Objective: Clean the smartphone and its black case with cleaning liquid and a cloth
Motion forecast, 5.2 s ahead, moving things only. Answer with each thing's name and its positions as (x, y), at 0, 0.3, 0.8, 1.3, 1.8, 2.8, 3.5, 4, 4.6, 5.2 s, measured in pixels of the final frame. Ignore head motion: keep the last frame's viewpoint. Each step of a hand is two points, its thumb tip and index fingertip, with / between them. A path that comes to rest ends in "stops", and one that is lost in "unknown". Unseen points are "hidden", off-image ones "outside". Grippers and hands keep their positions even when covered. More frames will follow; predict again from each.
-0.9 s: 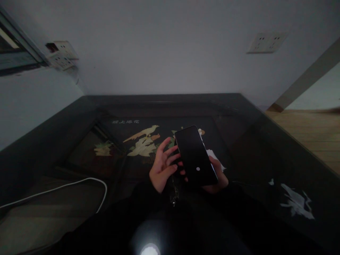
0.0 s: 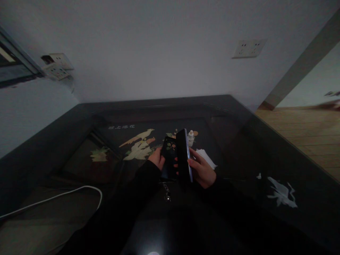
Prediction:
black smartphone: (184, 156) (179, 156) (176, 158) (175, 162) (175, 160) (169, 156) (170, 157) (170, 158) (173, 160) (179, 165)
black phone case with key ring: (169, 158) (166, 160) (169, 162) (171, 164) (175, 161) (169, 157) (170, 158) (171, 159) (173, 161) (179, 165)
left hand: (163, 156)/(164, 148) (168, 163)/(161, 151) (172, 167)/(167, 156) (172, 169)/(167, 156) (170, 167)/(166, 154) (167, 161)/(161, 148) (169, 164)/(163, 150) (169, 164)/(166, 153) (172, 167)/(169, 153) (175, 177)/(173, 157)
right hand: (187, 160)/(185, 146) (183, 159)/(181, 146) (178, 161)/(176, 151) (176, 165)/(176, 152) (184, 159)/(180, 147) (183, 172)/(177, 167) (181, 174)/(179, 176) (181, 175)/(181, 177) (185, 174)/(185, 175) (186, 142)/(181, 142)

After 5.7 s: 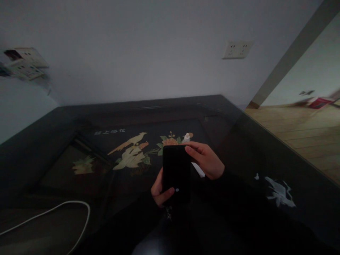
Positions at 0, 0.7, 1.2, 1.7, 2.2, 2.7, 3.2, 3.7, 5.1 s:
black smartphone: (177, 174) (185, 182) (173, 173) (171, 158) stops
black phone case with key ring: (177, 175) (185, 183) (173, 174) (171, 160) stops
white cleaning cloth: (198, 169) (198, 169) (198, 169) (198, 169) (198, 169) (198, 169) (199, 167) (187, 162) (187, 164)
left hand: (173, 188)/(168, 164) (179, 197)/(179, 172) (168, 177)/(167, 162) (172, 163)/(167, 154) (170, 165)/(164, 155) (171, 164)/(161, 155) (174, 180)/(169, 155) (175, 179)/(170, 157) (174, 181)/(170, 159)
right hand: (184, 147)/(178, 147) (176, 158)/(175, 160) (188, 159)/(188, 148) (178, 170)/(179, 154) (178, 170)/(180, 155) (177, 171)/(176, 155) (208, 168)/(198, 162) (190, 170)/(184, 160) (190, 151)/(193, 143)

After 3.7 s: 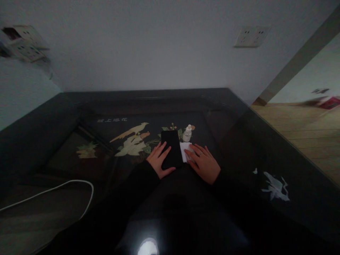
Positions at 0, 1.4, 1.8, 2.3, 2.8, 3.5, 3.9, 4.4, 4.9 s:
left hand: (174, 168)/(170, 147) (173, 170)/(170, 149) (172, 168)/(169, 147) (130, 134)/(128, 146) (132, 135)/(131, 147) (157, 151)/(156, 146) (171, 172)/(161, 141) stops
right hand: (189, 161)/(184, 151) (191, 142)/(195, 135) (193, 146)/(194, 146) (221, 131)/(222, 141) (219, 132)/(220, 142) (199, 142)/(196, 143) (184, 152)/(180, 144) stops

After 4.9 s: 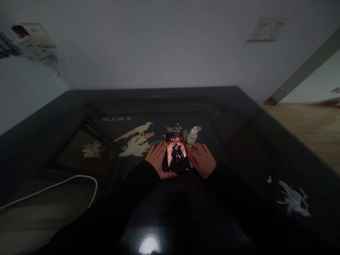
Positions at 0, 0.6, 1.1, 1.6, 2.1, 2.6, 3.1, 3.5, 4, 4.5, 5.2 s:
black smartphone: (176, 152) (176, 152) (176, 152) (176, 152) (173, 153) (184, 153) (190, 159) (190, 161) (187, 165) (189, 167) (192, 162)
black phone case with key ring: (176, 152) (176, 153) (176, 153) (176, 153) (173, 154) (184, 154) (190, 159) (190, 161) (187, 164) (189, 166) (192, 162)
left hand: (175, 175)/(166, 143) (175, 177)/(165, 144) (174, 176)/(166, 143) (165, 136)/(165, 130) (163, 131)/(163, 135) (161, 149)/(162, 141) (162, 166)/(168, 151) (162, 167)/(167, 160) (164, 173)/(164, 169) (166, 175)/(166, 170) (165, 176)/(168, 170)
right hand: (190, 155)/(185, 146) (190, 156)/(186, 146) (190, 156)/(184, 147) (179, 176)/(178, 155) (178, 174)/(183, 146) (204, 155)/(197, 149) (207, 155)/(205, 149) (207, 157)/(204, 153) (204, 165)/(198, 154) (207, 165)/(202, 161) (209, 156)/(206, 156)

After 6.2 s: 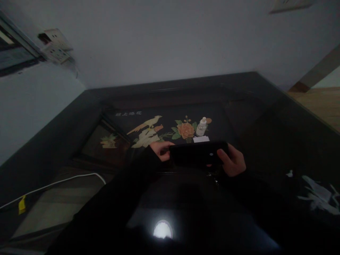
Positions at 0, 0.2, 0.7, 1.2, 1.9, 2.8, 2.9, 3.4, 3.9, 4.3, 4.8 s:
black smartphone: (199, 155) (199, 154) (199, 154) (200, 154) (200, 156) (203, 152) (204, 151) (202, 153) (204, 153) stops
black phone case with key ring: (199, 155) (199, 154) (199, 154) (200, 154) (200, 156) (203, 152) (204, 151) (202, 153) (204, 153) stops
left hand: (169, 155)/(176, 148) (170, 155)/(175, 149) (170, 154)/(176, 148) (174, 157)/(178, 151) (169, 160)/(175, 155) (177, 163)/(182, 151) (179, 168)/(183, 156) (175, 168)/(182, 166) (175, 168)/(180, 167) (176, 168)/(181, 166) (177, 167)/(179, 165)
right hand: (216, 149)/(213, 148) (216, 148)/(213, 147) (216, 146)/(212, 143) (216, 147)/(214, 145) (216, 150)/(213, 150) (220, 142)/(218, 143) (221, 141)/(218, 142) (220, 146)/(219, 147) (222, 144)/(219, 144) (223, 143)/(222, 143) (222, 142)/(218, 145)

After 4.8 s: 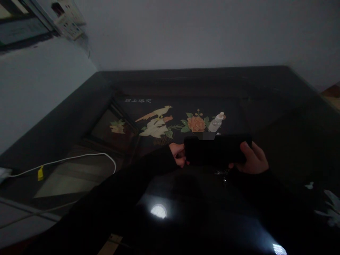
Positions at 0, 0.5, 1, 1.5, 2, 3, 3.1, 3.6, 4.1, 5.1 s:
black smartphone: (218, 150) (216, 149) (214, 151) (215, 151) (215, 151) (214, 153) (214, 152) (213, 152) (200, 155) (196, 161)
black phone case with key ring: (218, 150) (216, 149) (214, 151) (215, 151) (215, 151) (214, 153) (214, 152) (213, 152) (200, 155) (196, 161)
left hand: (185, 161)/(186, 159) (184, 154)/(188, 148) (182, 151)/(188, 147) (180, 150)/(186, 146) (183, 149)/(187, 146) (187, 151)/(188, 146) (186, 151)/(188, 146) (185, 145)/(188, 141) (193, 164)/(199, 147) (182, 134)/(196, 144)
right hand: (239, 141)/(233, 144) (234, 142)/(232, 139) (232, 145)/(232, 143) (233, 147)/(233, 147) (232, 145)/(231, 141) (230, 146)/(230, 142) (229, 146)/(230, 143) (231, 146)/(231, 144) (215, 162)/(209, 152) (231, 151)/(225, 161)

